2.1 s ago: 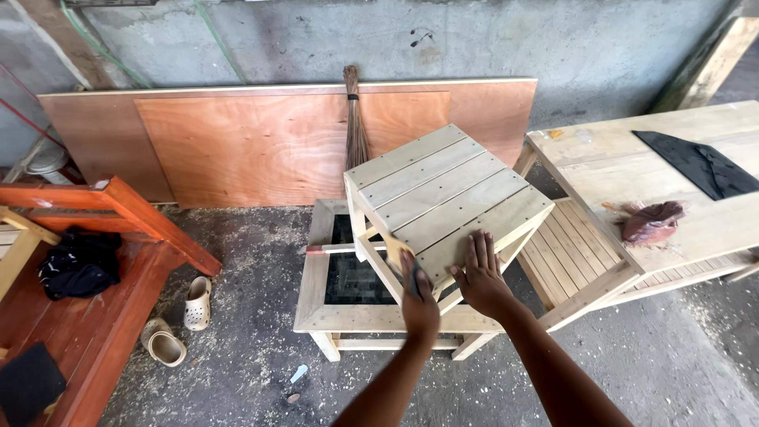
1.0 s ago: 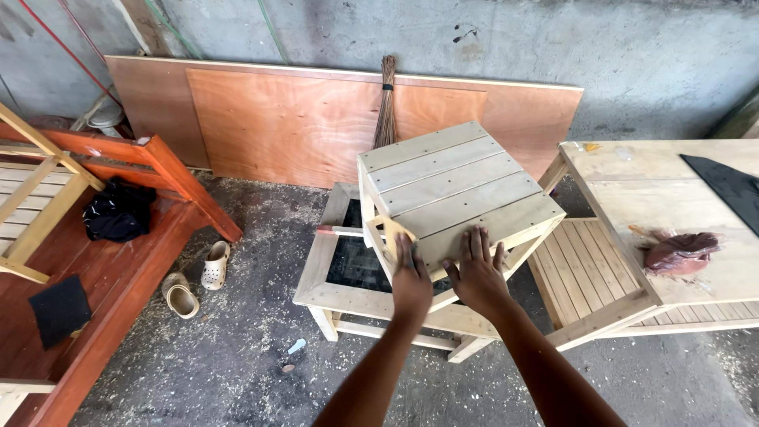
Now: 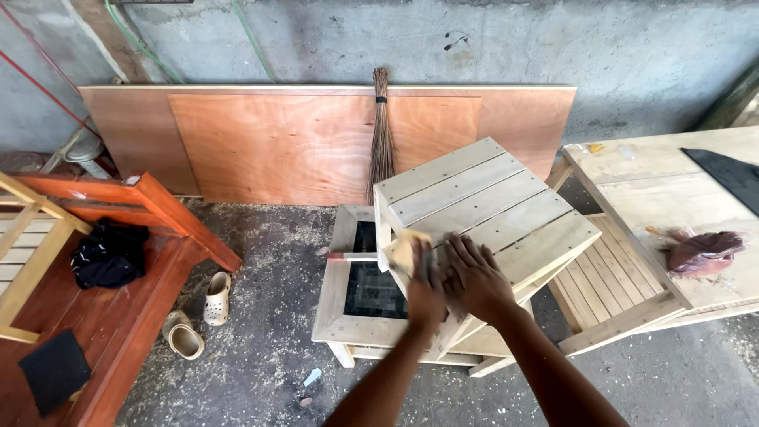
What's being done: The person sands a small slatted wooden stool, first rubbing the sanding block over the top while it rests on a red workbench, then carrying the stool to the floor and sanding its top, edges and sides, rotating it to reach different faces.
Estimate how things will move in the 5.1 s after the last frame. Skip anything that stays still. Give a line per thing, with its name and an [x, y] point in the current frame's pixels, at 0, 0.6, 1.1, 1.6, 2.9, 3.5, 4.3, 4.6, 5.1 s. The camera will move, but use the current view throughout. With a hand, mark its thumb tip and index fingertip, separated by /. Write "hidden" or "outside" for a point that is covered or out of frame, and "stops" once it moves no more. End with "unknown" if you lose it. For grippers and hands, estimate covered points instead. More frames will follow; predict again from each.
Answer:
yellow and black sanding block: [408, 251] [396, 225] [398, 227] [385, 208] [392, 206] [381, 185] [363, 214] [383, 181] [392, 199]
left hand: [432, 267]/[421, 241] [413, 230]/[403, 207] [416, 234]/[406, 211] [409, 215]/[404, 194] [408, 220]/[407, 200] [400, 207]/[402, 187] [386, 230]/[379, 209] [400, 205]/[404, 184] [408, 222]/[408, 195]
right hand: [448, 271]/[449, 238] [446, 249]/[442, 219] [441, 246]/[438, 219] stops

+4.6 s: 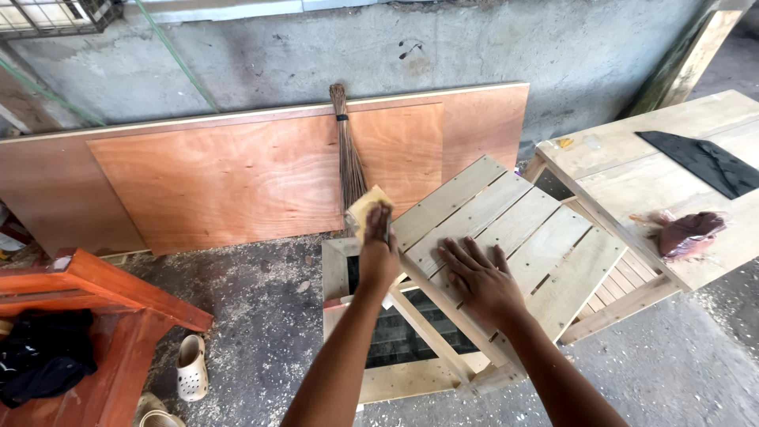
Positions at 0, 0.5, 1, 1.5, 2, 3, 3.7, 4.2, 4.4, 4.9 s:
small slatted wooden stool: [498, 255] [497, 254] [494, 252] [487, 255] stops
yellow and black sanding block: [371, 212] [385, 230] [398, 243] [404, 248] [416, 260] [444, 287] [450, 296] [470, 326] [403, 270] [404, 268]
left hand: [395, 236]/[394, 212] [406, 252]/[401, 224] [416, 267]/[412, 240] [422, 267]/[418, 245] [434, 283]/[433, 257] [459, 315]/[453, 287] [465, 327]/[456, 296] [494, 348]/[483, 318] [430, 283]/[432, 281] [428, 277]/[407, 259]
right hand: [451, 273]/[441, 245] [449, 273]/[439, 244] [450, 271]/[445, 240] [456, 284]/[455, 252] [485, 292]/[484, 259] [487, 296]/[482, 261] [503, 299]/[499, 264] [502, 298]/[500, 264] [502, 298]/[498, 265] [468, 304]/[463, 266]

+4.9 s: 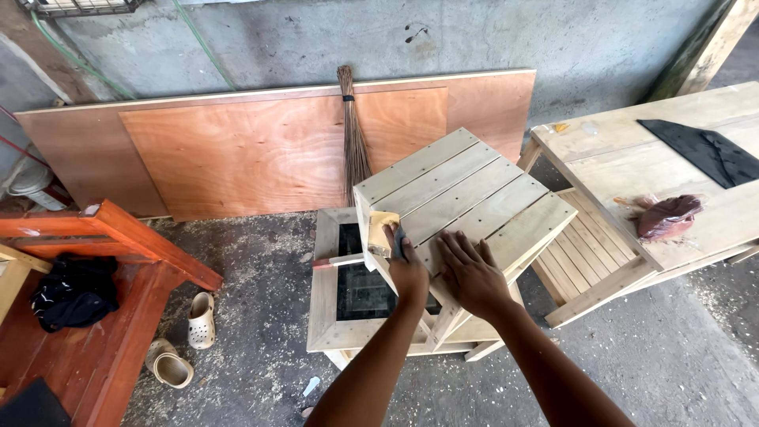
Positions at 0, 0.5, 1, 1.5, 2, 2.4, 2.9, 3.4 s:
yellow and black sanding block: [387, 234] [376, 221] [369, 212] [376, 215] [388, 229] [360, 187] [363, 202] [366, 201]
left hand: [407, 242]/[391, 226] [388, 219]/[373, 203] [387, 212]/[393, 224] [395, 222]/[388, 204] [409, 238]/[402, 216] [382, 189]/[370, 171] [366, 210]/[377, 211] [367, 205]/[378, 211]
right hand: [441, 267]/[439, 234] [439, 263]/[435, 232] [430, 260]/[424, 229] [416, 248]/[409, 219] [417, 249]/[414, 220] [414, 246]/[413, 217] [397, 249]/[392, 210] [400, 250]/[394, 211]

